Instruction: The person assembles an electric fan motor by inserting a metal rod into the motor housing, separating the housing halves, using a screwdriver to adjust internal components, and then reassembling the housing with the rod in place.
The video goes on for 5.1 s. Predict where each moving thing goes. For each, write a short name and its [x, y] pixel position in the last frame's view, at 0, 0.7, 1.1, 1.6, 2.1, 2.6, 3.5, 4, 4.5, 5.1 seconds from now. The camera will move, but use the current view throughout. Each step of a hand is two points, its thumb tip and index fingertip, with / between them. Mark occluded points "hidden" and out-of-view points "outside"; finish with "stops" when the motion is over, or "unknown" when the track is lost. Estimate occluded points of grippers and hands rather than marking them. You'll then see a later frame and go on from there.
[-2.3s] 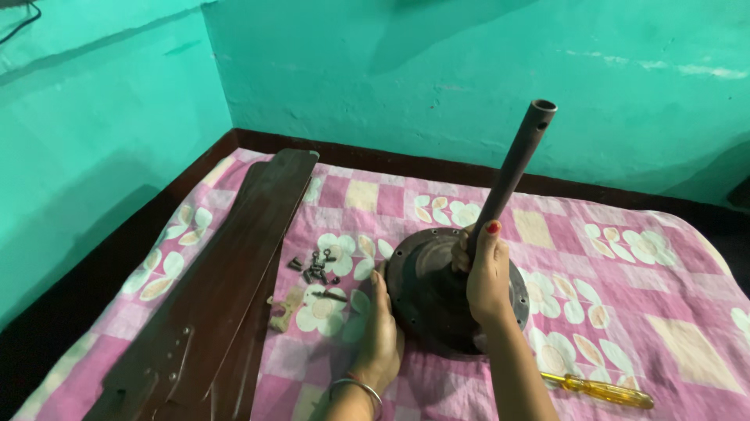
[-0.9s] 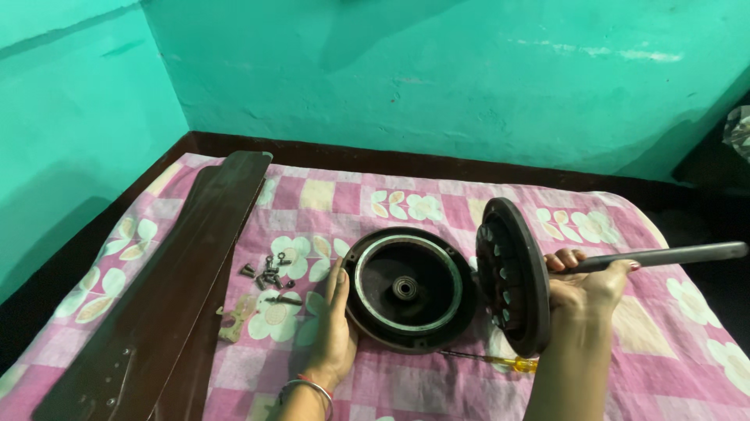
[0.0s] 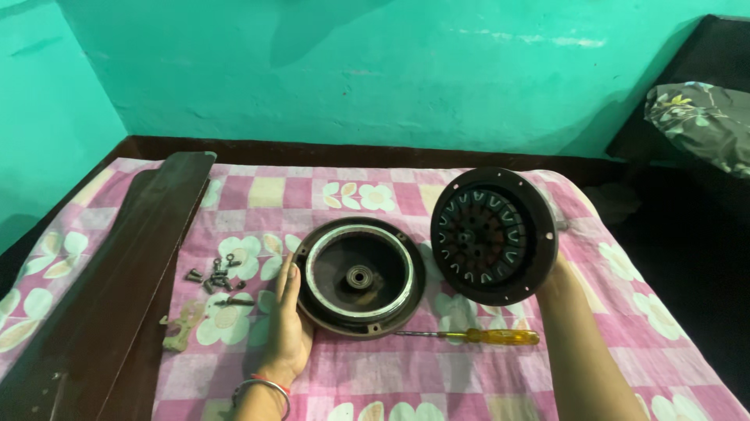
yellow-handled screwdriver: [478, 336] [478, 336] [478, 336] [478, 336] [478, 336] [478, 336] [453, 383] [479, 311] [379, 220] [374, 221]
right hand: [521, 204]/[497, 203] [547, 205]/[527, 205] [560, 212]/[540, 240] [577, 224]/[547, 232] [449, 257]/[495, 211] [424, 320]/[426, 303] [486, 413]/[478, 392] [498, 311]/[493, 277] [389, 203]/[395, 183] [382, 205]/[390, 189]

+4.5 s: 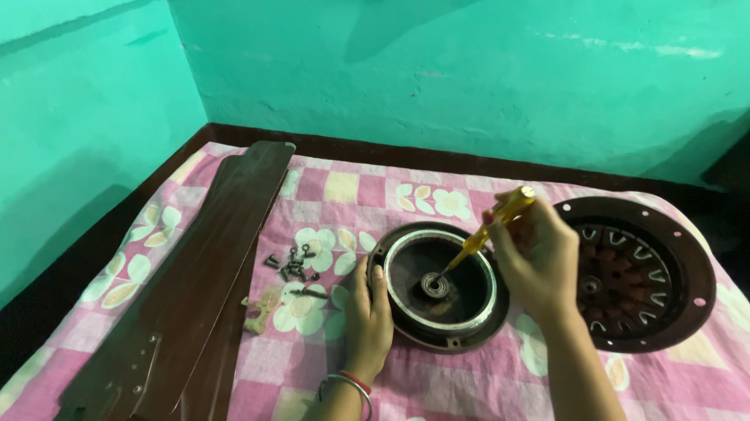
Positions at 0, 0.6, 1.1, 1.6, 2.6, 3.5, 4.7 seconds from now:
yellow-handled screwdriver: [483, 235] [479, 238] [493, 240] [477, 243] [480, 249] [505, 254] [504, 244]
right hand: [492, 218]/[500, 197] [481, 218]/[492, 202] [478, 227]/[481, 249] [454, 231]/[464, 255] [453, 246]/[473, 256] [468, 247]/[472, 266] [474, 233]/[476, 254]

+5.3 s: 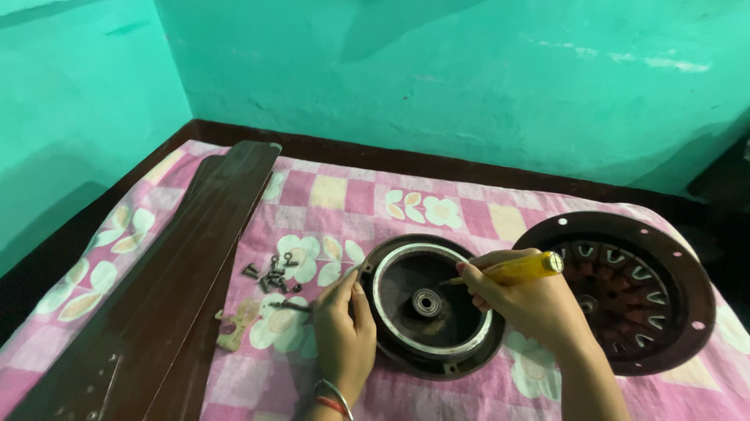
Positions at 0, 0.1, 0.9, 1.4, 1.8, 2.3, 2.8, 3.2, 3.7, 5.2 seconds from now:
yellow-handled screwdriver: [498, 274] [502, 279] [502, 278] [512, 265] [533, 261] [509, 264] [507, 259] [515, 264] [511, 261] [504, 272]
right hand: [461, 268]/[466, 277] [460, 270]/[465, 281] [467, 274]/[474, 286] [487, 260]/[494, 291] [495, 239]/[487, 269] [474, 260]/[472, 274] [470, 257]/[471, 279] [473, 266]/[484, 286] [462, 266]/[466, 276] [461, 277]/[472, 294]

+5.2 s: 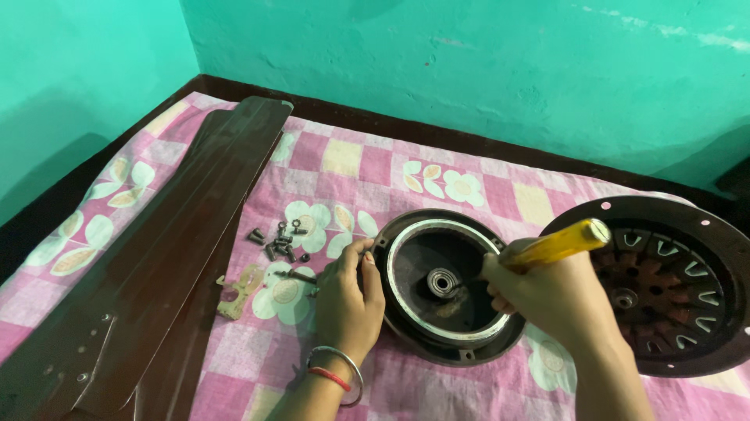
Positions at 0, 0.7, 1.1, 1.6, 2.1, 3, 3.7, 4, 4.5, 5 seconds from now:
yellow-handled screwdriver: [530, 256] [539, 244] [542, 243] [530, 246] [534, 252] [530, 256] [557, 289] [564, 288] [571, 294] [567, 286]
right hand: [481, 258]/[492, 276] [484, 245]/[490, 262] [488, 248]/[493, 266] [484, 245]/[487, 257] [477, 254]/[484, 271] [482, 252]/[493, 273] [515, 276]/[505, 277] [524, 275]/[515, 277] stops

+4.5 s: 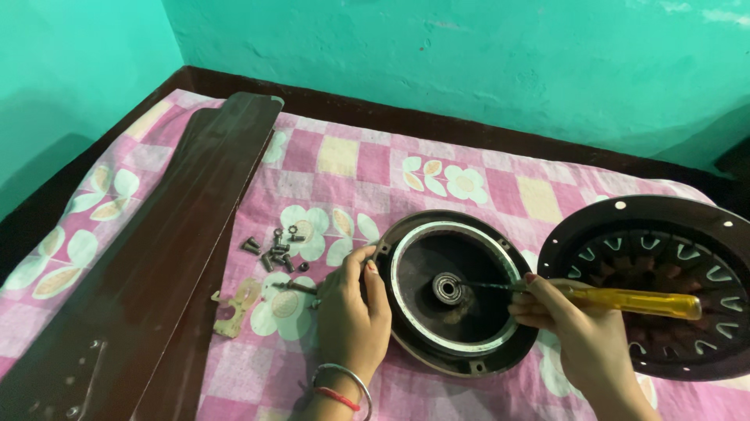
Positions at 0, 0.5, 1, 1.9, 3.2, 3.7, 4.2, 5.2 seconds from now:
yellow-handled screwdriver: [582, 296] [578, 288] [556, 306] [519, 250] [596, 272] [645, 308] [631, 213] [573, 192]
right hand: [535, 280]/[526, 281] [535, 277]/[523, 278] [495, 295]/[496, 289] [468, 258]/[483, 279] [518, 286]/[517, 284] [590, 289]/[588, 267] [595, 197]/[595, 203] [544, 181]/[565, 189]

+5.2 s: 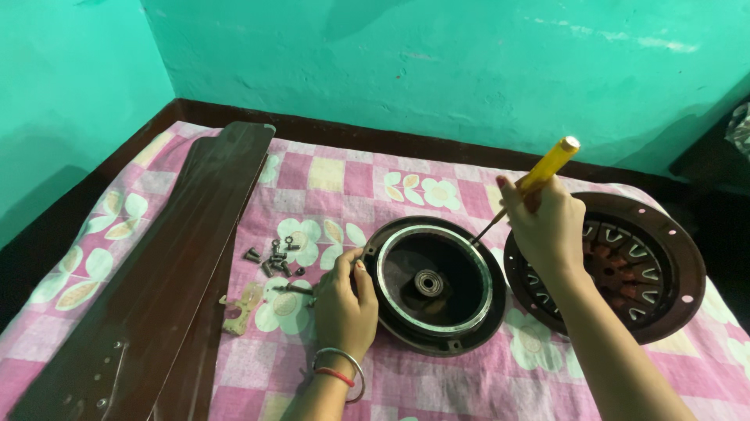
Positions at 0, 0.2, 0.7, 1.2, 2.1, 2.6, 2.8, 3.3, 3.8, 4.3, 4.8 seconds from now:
yellow-handled screwdriver: [524, 191] [521, 184] [514, 184] [530, 169] [387, 198] [500, 189] [517, 245] [522, 281] [504, 293] [515, 313] [709, 315]
right hand: [500, 183]/[518, 189] [497, 183]/[565, 141] [497, 193]/[560, 123] [493, 175]/[604, 119] [385, 214]/[426, 133] [473, 207]/[578, 139] [500, 265]/[596, 180] [508, 303]/[597, 213] [476, 300]/[559, 232] [479, 307]/[572, 260] [628, 303]/outside

